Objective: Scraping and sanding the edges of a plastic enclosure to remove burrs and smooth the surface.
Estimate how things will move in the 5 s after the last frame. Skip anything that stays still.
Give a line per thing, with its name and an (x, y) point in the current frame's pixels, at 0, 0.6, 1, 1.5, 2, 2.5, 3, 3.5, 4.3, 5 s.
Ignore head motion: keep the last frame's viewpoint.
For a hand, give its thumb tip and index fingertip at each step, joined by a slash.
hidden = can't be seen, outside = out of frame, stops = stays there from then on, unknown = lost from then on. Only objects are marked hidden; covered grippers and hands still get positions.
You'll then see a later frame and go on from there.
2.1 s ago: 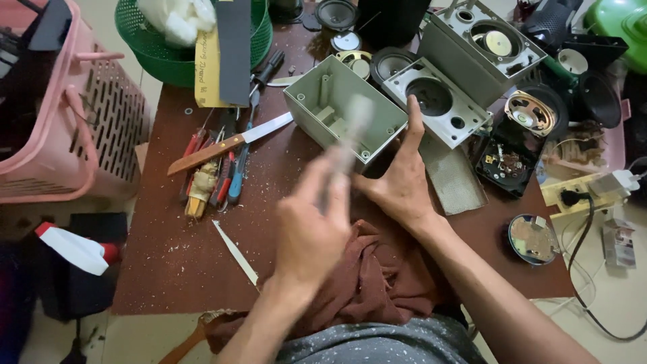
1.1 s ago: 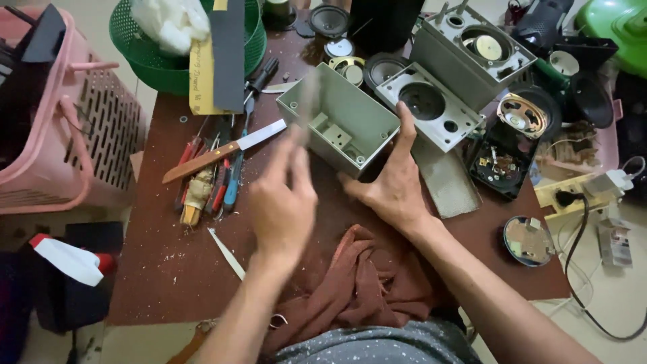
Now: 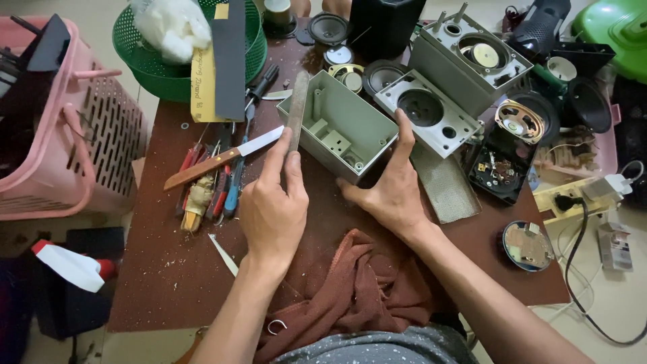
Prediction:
left hand: (295, 158)/(287, 132) (294, 157)/(294, 133) (296, 158)/(295, 132) (295, 158)/(296, 131) (294, 159)/(295, 132) (293, 158)/(294, 132) (294, 159)/(294, 132) (293, 159)/(294, 131) (292, 159)/(294, 132) (310, 174)/(309, 146)

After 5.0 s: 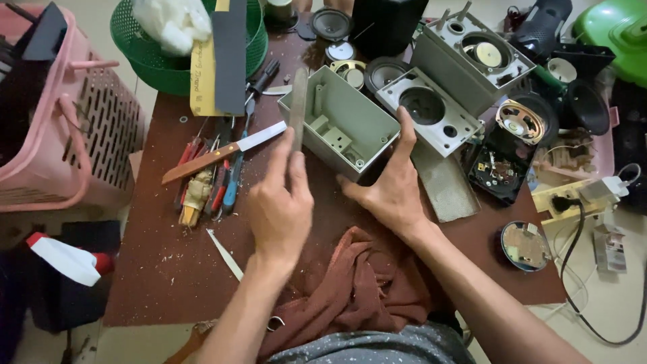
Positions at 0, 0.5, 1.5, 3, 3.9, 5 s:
flat metal file: (297, 114) (326, 132) (324, 133) (312, 124) (360, 157) (348, 155)
left hand: (310, 174)/(310, 145) (327, 180)/(329, 147) (324, 180)/(322, 150) (314, 165)/(316, 137) (354, 204)/(354, 170) (345, 198)/(347, 165)

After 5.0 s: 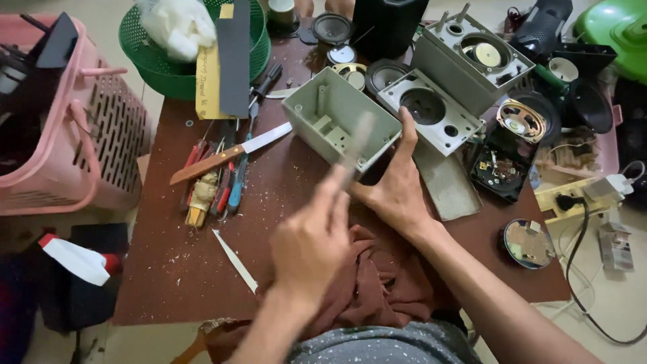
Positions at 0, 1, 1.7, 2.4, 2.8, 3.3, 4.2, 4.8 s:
gray plastic enclosure: (343, 123) (351, 128) (358, 131) (363, 134) (364, 133) (386, 126) (371, 158) (362, 161)
flat metal file: (353, 154) (250, 172) (256, 175) (267, 178) (287, 185) (277, 187) (274, 194) (274, 194)
wooden-handled knife: (233, 153) (233, 153) (233, 153) (233, 153) (233, 153) (233, 153) (233, 153) (217, 149)
left hand: (351, 195)/(352, 164) (280, 192)/(273, 171) (279, 192)/(275, 173) (286, 197)/(275, 175) (291, 196)/(288, 183) (279, 204)/(278, 196) (253, 197)/(237, 203) (241, 169)/(253, 189)
right hand: (341, 178)/(407, 97) (349, 188)/(410, 120) (352, 182)/(432, 103) (360, 177)/(438, 104) (363, 177)/(440, 106) (416, 142)/(475, 97) (422, 105)/(395, 98) (384, 106)/(370, 133)

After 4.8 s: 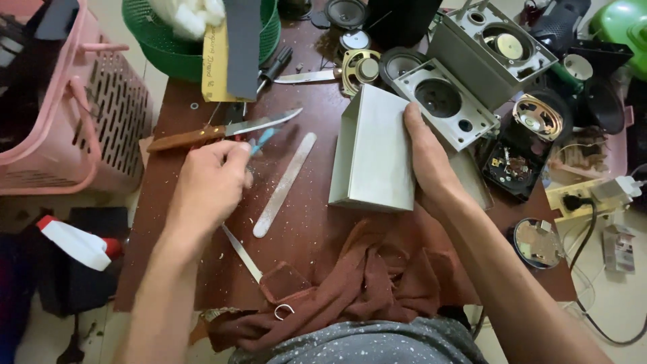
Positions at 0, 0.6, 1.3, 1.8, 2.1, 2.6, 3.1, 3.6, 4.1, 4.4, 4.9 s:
gray plastic enclosure: (374, 150) (385, 150) (388, 150) (396, 151) (396, 150) (394, 150) (395, 149) (394, 150) (390, 152) (385, 154) (396, 148)
flat metal file: (284, 185) (284, 185) (284, 185) (267, 180) (263, 177) (238, 155) (216, 136) (241, 114) (230, 123) stops
blue toothbrush: (258, 145) (271, 110) (330, 183) (318, 177) (255, 158) (254, 147) (210, 121) (237, 114) (320, 180) (236, 196) (263, 107)
wooden-handled knife: (225, 130) (228, 109) (232, 95) (232, 95) (232, 95) (232, 95) (232, 95) (272, 88) stops
metal tweezers: (242, 253) (242, 253) (242, 253) (242, 253) (242, 253) (242, 253) (242, 253) (242, 253) (242, 253) (242, 253) (299, 172)
gray and yellow sandpaper: (231, 51) (231, 51) (231, 51) (231, 51) (231, 51) (231, 51) (231, 51) (259, 47) stops
red and black pliers: (234, 164) (234, 164) (234, 164) (234, 164) (234, 164) (234, 164) (242, 144) (258, 119) stops
left hand: (248, 153)/(260, 175) (255, 132)/(252, 138) (328, 200)/(324, 187) (302, 219)/(301, 182) (263, 188)/(237, 200) (249, 184)/(241, 186) (248, 170)/(192, 147) (238, 143)/(220, 123) (317, 198)/(312, 197) (239, 233)/(226, 233) (266, 139)/(259, 147)
right hand: (402, 92)/(383, 121) (433, 96)/(404, 134) (443, 102)/(408, 135) (451, 114)/(402, 129) (451, 112)/(407, 137) (453, 103)/(417, 134) (455, 105)/(421, 143) (450, 111)/(409, 136) (447, 110)/(403, 147) (439, 103)/(414, 152) (453, 98)/(419, 149)

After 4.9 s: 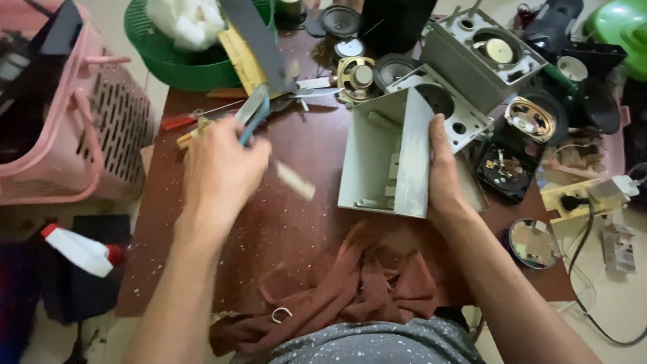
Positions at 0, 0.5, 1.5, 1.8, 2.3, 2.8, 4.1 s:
gray plastic enclosure: (387, 154) (392, 155) (388, 156) (389, 154) (390, 152) (370, 153) (367, 161)
blue toothbrush: (257, 117) (329, 199) (328, 245) (198, 278) (223, 237) (275, 201) (310, 222)
metal tweezers: (293, 179) (298, 139) stops
left hand: (262, 148)/(255, 155) (311, 254)/(327, 201) (335, 289)/(336, 247) (257, 316)/(257, 276) (257, 270)/(239, 250) (284, 237)/(285, 201) (213, 340)/(213, 336)
right hand: (439, 105)/(409, 154) (445, 118)/(403, 138) (441, 119)/(399, 136) (438, 120)/(399, 145) (442, 116)/(405, 145) (408, 112)/(385, 134) (365, 145)/(408, 113)

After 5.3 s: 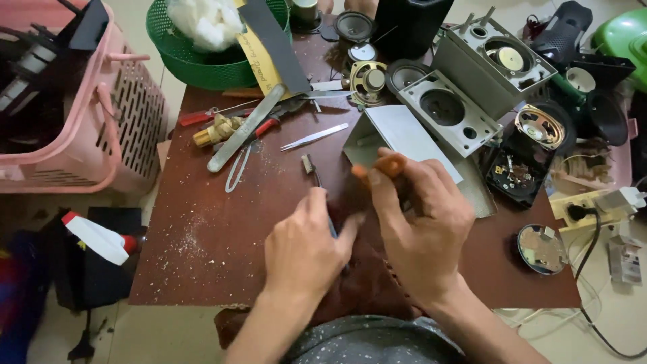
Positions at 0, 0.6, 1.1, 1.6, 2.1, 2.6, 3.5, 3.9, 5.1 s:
flat metal file: (247, 128) (247, 128) (251, 127) (256, 104) (263, 110) stops
blue toothbrush: (325, 207) (255, 184) (230, 149) (213, 118) (195, 143) (207, 161) (208, 137) (212, 136) (330, 124)
metal tweezers: (315, 136) (315, 136) (315, 136) (315, 136) (298, 143) (329, 136) (329, 122) stops
orange-handled paintbrush: (382, 168) (335, 177) (328, 177) (284, 184) (265, 169) (319, 145) (267, 194) (241, 204) (413, 183)
tape-wrapped yellow tool: (217, 131) (217, 131) (223, 128) (219, 122) (216, 116) stops
small red screwdriver: (195, 118) (195, 118) (195, 118) (194, 97) (195, 91) stops
left hand: (363, 216)/(325, 211) (273, 184)/(271, 206) (231, 165)/(212, 151) (225, 120)/(219, 123) (212, 157)/(196, 158) (214, 182)/(207, 195) (226, 156)/(204, 160) (227, 156)/(206, 158) (338, 133)/(334, 148)
right hand: (379, 172)/(383, 161) (343, 196)/(340, 169) (334, 200)/(333, 174) (296, 217)/(296, 177) (268, 197)/(260, 160) (326, 176)/(327, 141) (280, 231)/(270, 194) (267, 247)/(238, 207) (465, 205)/(451, 181)

